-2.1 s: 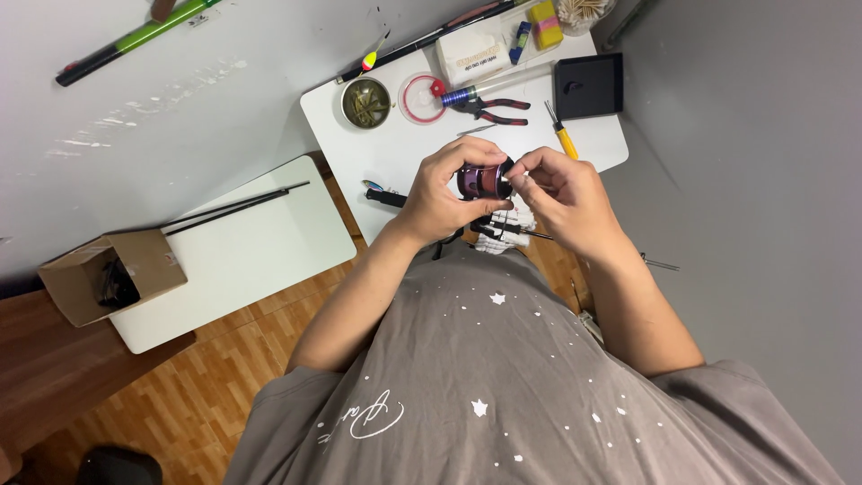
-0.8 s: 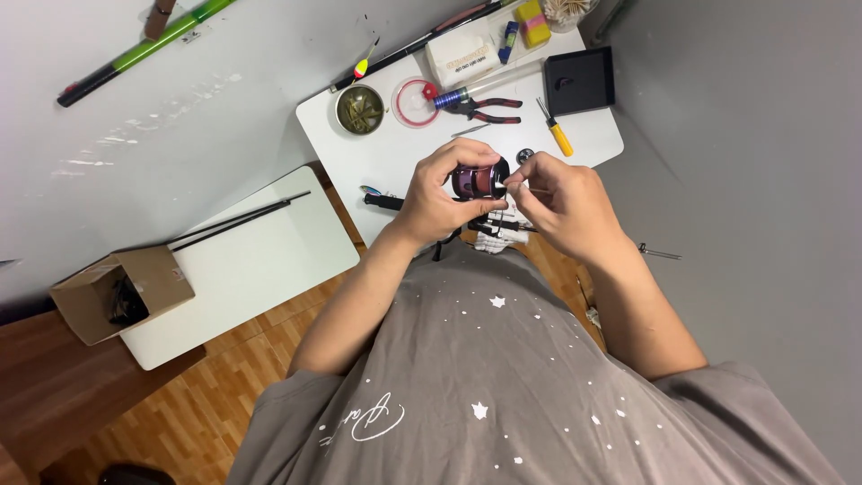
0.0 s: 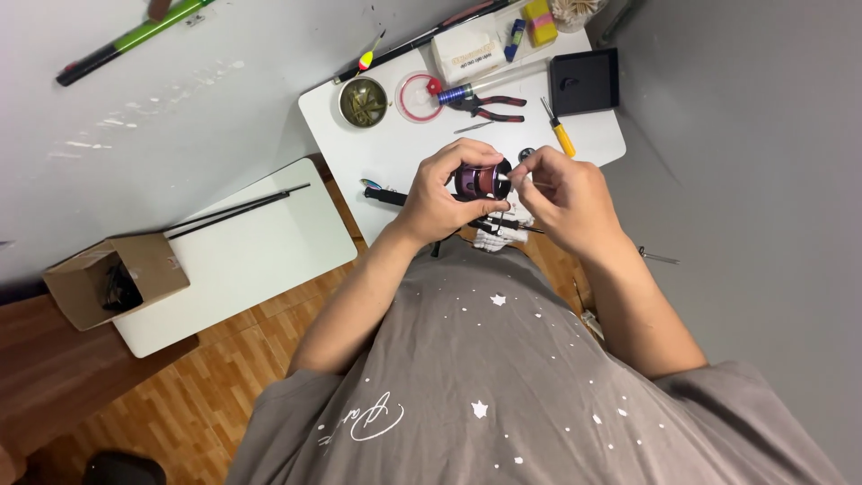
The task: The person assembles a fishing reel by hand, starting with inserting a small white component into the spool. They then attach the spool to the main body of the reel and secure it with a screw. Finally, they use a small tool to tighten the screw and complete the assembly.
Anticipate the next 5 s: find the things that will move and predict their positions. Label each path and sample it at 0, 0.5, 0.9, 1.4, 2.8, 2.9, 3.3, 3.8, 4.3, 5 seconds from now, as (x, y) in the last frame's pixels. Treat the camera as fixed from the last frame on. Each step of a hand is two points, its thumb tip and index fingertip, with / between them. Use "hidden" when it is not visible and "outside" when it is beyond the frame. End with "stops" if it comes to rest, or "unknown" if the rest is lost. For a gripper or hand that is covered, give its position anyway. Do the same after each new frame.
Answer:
purple reel spool with red line: (482, 182) (471, 173) (417, 162) (422, 169) (498, 207) (497, 210) (509, 213) (495, 215) (487, 215) (479, 214)
cotton swab: (523, 182) (514, 175) (499, 144) (493, 143) (455, 151) stops
left hand: (506, 207)/(495, 165) (498, 198)/(483, 152) (436, 169)/(427, 136) (448, 179)/(436, 146) (491, 234)/(510, 186) (487, 231)/(513, 187) (455, 201)/(457, 170) (448, 206)/(445, 183) stops
right hand: (517, 178)/(523, 180) (509, 174)/(511, 176) (495, 144)/(503, 144) (486, 147)/(493, 138) (521, 215)/(506, 185) (518, 218)/(499, 190) (513, 224)/(510, 197) (491, 230)/(493, 195) (482, 232)/(483, 191) (470, 229)/(476, 205)

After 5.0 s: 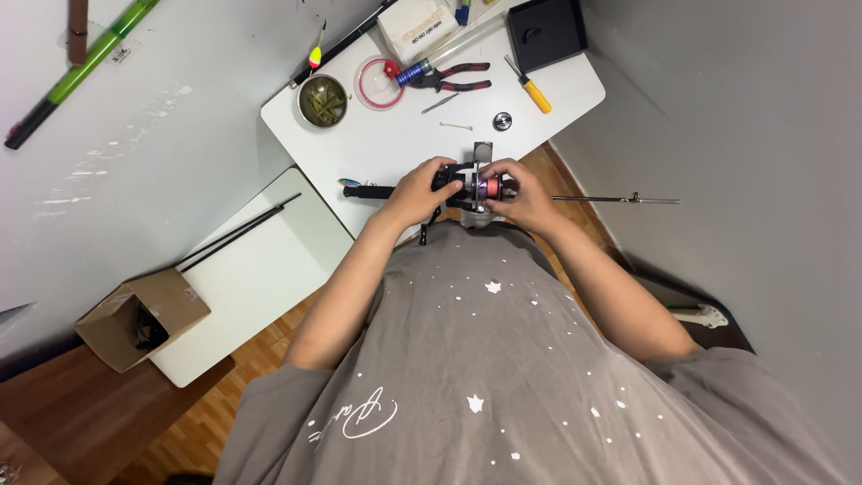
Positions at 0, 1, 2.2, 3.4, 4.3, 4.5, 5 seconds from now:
purple reel spool with red line: (490, 187) (490, 186) (485, 184) (475, 186) (479, 181) (490, 181) (505, 176)
left hand: (460, 185)/(452, 164) (460, 189)/(450, 167) (459, 186)/(450, 164) (470, 198)/(452, 164) (475, 200)/(476, 148) (486, 199)/(489, 150) (494, 183)/(480, 145)
right hand: (484, 205)/(486, 178) (485, 196)/(489, 177) (479, 202)/(488, 186) (492, 165)/(487, 175) (512, 181)/(509, 168) (518, 191)/(499, 165) (517, 194)/(507, 164)

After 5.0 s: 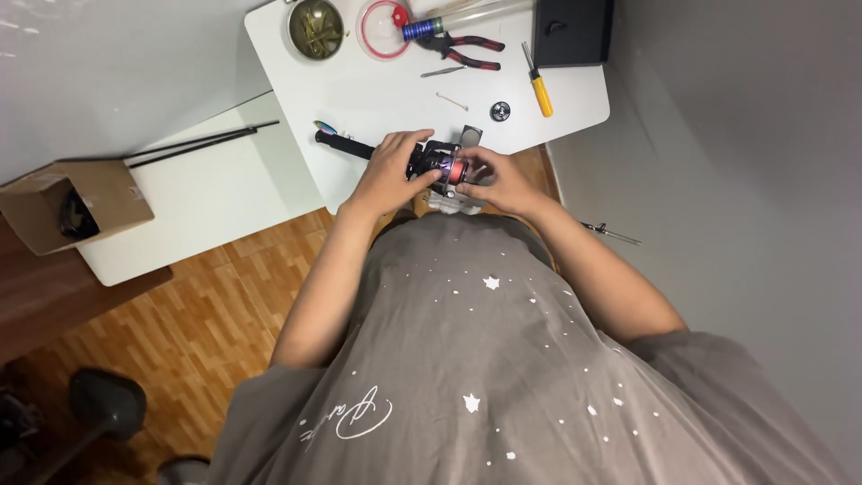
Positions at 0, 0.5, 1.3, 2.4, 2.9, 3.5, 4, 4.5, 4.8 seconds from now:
cotton swab: (453, 101) (453, 101) (453, 101) (430, 108) (436, 104) (450, 157) (491, 178) (525, 185) (521, 183)
round black drag knob: (500, 110) (496, 118) (536, 126) (333, 170) (328, 155) (398, 149) (462, 183) (512, 200) (510, 200)
left hand: (437, 175)/(430, 131) (431, 173)/(424, 135) (435, 161)/(432, 127) (363, 180)/(357, 155) (360, 175)/(347, 138) (413, 172)/(416, 121) (460, 196)/(474, 127) (496, 203)/(511, 133) (492, 201)/(517, 146)
right hand: (459, 191)/(457, 158) (495, 139)/(497, 109) (547, 117)/(532, 118) (434, 130)/(442, 109) (446, 117)/(451, 110) (471, 170)/(452, 155) (486, 179)/(497, 180) (523, 188)/(533, 186) (519, 184)/(531, 186)

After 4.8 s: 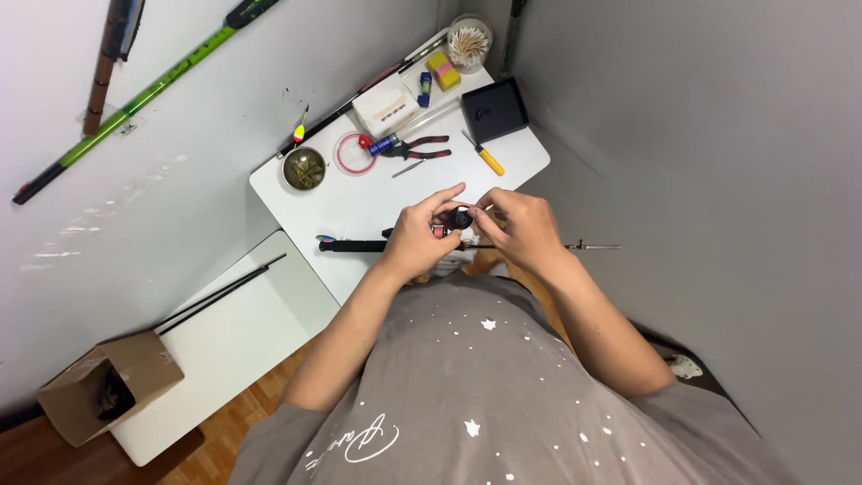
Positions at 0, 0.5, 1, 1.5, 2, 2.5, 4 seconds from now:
round black drag knob: (459, 218) (452, 213) (448, 206) (449, 204) (446, 198) (442, 199) (443, 191)
left hand: (458, 232)/(463, 184) (449, 230)/(457, 188) (449, 222)/(453, 179) (454, 221)/(453, 185) (456, 216)/(449, 184) (457, 214)/(440, 190) (454, 213)/(446, 172)

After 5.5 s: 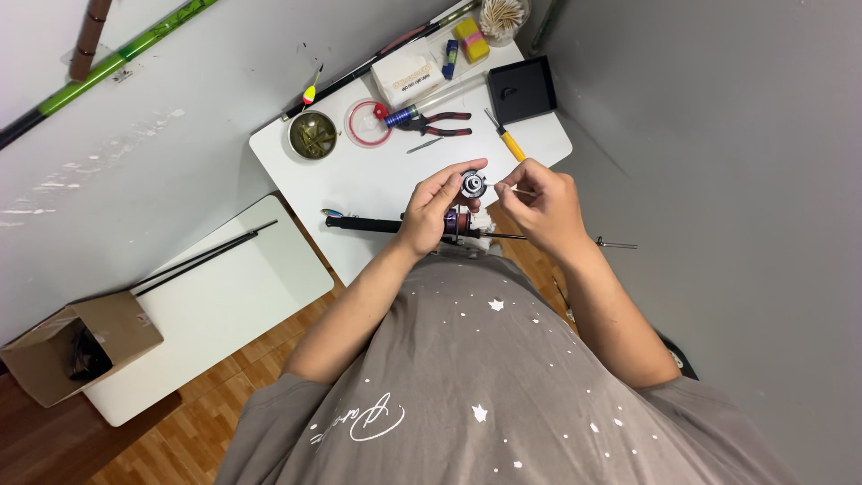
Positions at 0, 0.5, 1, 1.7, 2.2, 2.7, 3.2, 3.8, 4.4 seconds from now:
left hand: (457, 173)/(485, 163) (457, 175)/(489, 171) (458, 175)/(489, 175) (462, 181)/(485, 165) (470, 183)/(481, 159) (478, 195)/(468, 166) (482, 203)/(474, 168) (482, 202)/(468, 173) (486, 204)/(471, 177)

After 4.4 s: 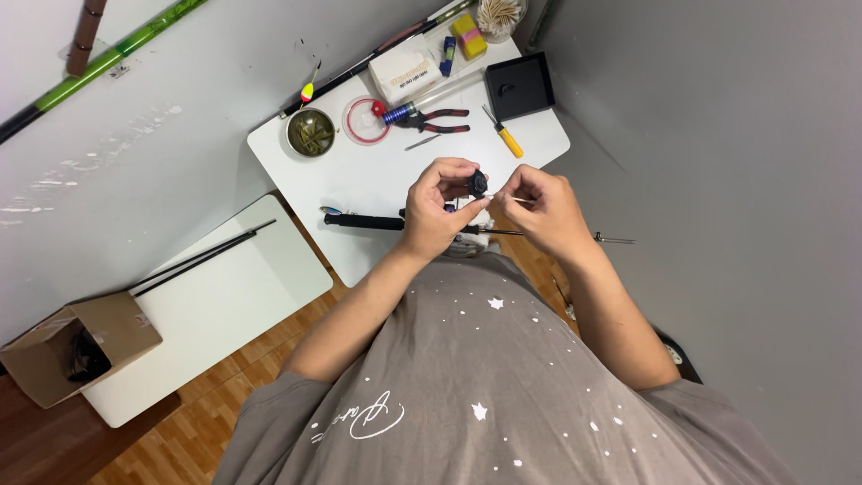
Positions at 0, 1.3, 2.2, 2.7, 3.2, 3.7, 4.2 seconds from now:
cotton swab: (508, 198) (517, 177) (496, 188) (488, 192) (494, 190) (499, 185) (509, 173)
round black drag knob: (477, 183) (459, 180) (453, 195) (454, 200) (450, 195) (460, 187) (470, 181)
left hand: (486, 202)/(472, 175) (464, 191)/(473, 164) (483, 191)/(482, 180) (483, 199)/(482, 192) (480, 191)/(478, 183) (469, 191)/(479, 177) (478, 193)/(472, 163)
right hand: (501, 196)/(511, 199) (517, 176)/(515, 181) (495, 192)/(496, 189) (491, 193)/(495, 192) (498, 193)/(500, 179) (503, 186)/(502, 181) (514, 175)/(497, 163)

